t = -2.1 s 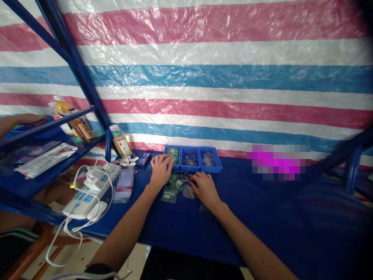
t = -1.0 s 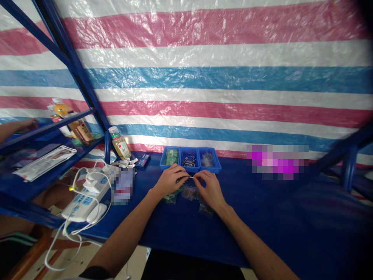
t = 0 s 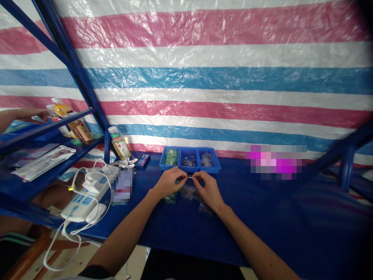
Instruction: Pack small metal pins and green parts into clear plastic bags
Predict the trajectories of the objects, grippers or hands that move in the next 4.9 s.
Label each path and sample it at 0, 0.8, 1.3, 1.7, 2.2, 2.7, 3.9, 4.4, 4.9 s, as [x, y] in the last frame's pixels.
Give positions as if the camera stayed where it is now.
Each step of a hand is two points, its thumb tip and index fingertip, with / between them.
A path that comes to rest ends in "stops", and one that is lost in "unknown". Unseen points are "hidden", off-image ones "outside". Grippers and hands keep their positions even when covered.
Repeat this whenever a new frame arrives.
small metal pin: [190, 177] [189, 179] [190, 179] [190, 178] [191, 176] [191, 177] [192, 176] [184, 161] hidden
left hand: [186, 179]/[187, 180] [188, 180]/[188, 181] [188, 180]/[189, 181] [188, 180]/[189, 181] [187, 178]/[188, 179] [187, 178]/[188, 179] [188, 179]/[189, 180] [184, 165]/[183, 158] [184, 175]/[186, 174]

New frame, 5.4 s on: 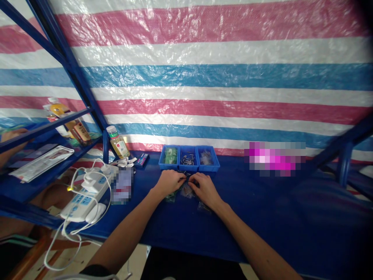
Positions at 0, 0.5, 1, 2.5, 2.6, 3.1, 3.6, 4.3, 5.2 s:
right hand: [191, 183]/[189, 183] [190, 183]/[189, 184] [189, 183]/[189, 183] [196, 178]/[195, 180] [196, 178]/[195, 180] [195, 178]/[193, 181] stops

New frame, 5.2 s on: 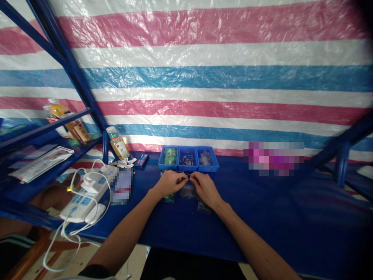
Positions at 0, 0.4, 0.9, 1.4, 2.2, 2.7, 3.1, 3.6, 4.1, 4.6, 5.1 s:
small metal pin: [189, 179] [189, 178] [189, 179] [190, 178] [195, 172] [194, 158] hidden hidden hidden hidden hidden
right hand: [192, 178]/[191, 182] [192, 180]/[190, 180] [192, 179]/[191, 181] [194, 178]/[192, 181] [199, 171]/[199, 176] [197, 158]/[196, 158] [190, 180]/[189, 179] [193, 177]/[192, 180] [191, 177]/[189, 179] stops

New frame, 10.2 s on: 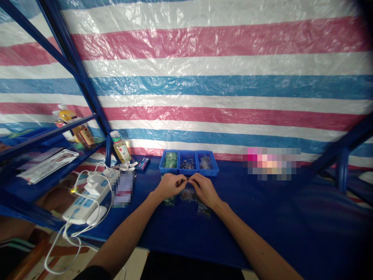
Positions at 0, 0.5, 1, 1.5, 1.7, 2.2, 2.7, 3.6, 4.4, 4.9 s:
left hand: [186, 183]/[186, 183] [186, 181]/[185, 182] [182, 175]/[182, 176] [183, 176]/[184, 176] [183, 176]/[184, 176] [184, 177]/[184, 177] [184, 177]/[185, 177] [186, 181]/[186, 180] stops
right hand: [190, 181]/[189, 184] [191, 182]/[189, 183] [196, 179]/[192, 180] [196, 177]/[191, 168] [195, 178]/[190, 175] [192, 180]/[190, 180] [193, 178]/[192, 181] [191, 180]/[189, 181] stops

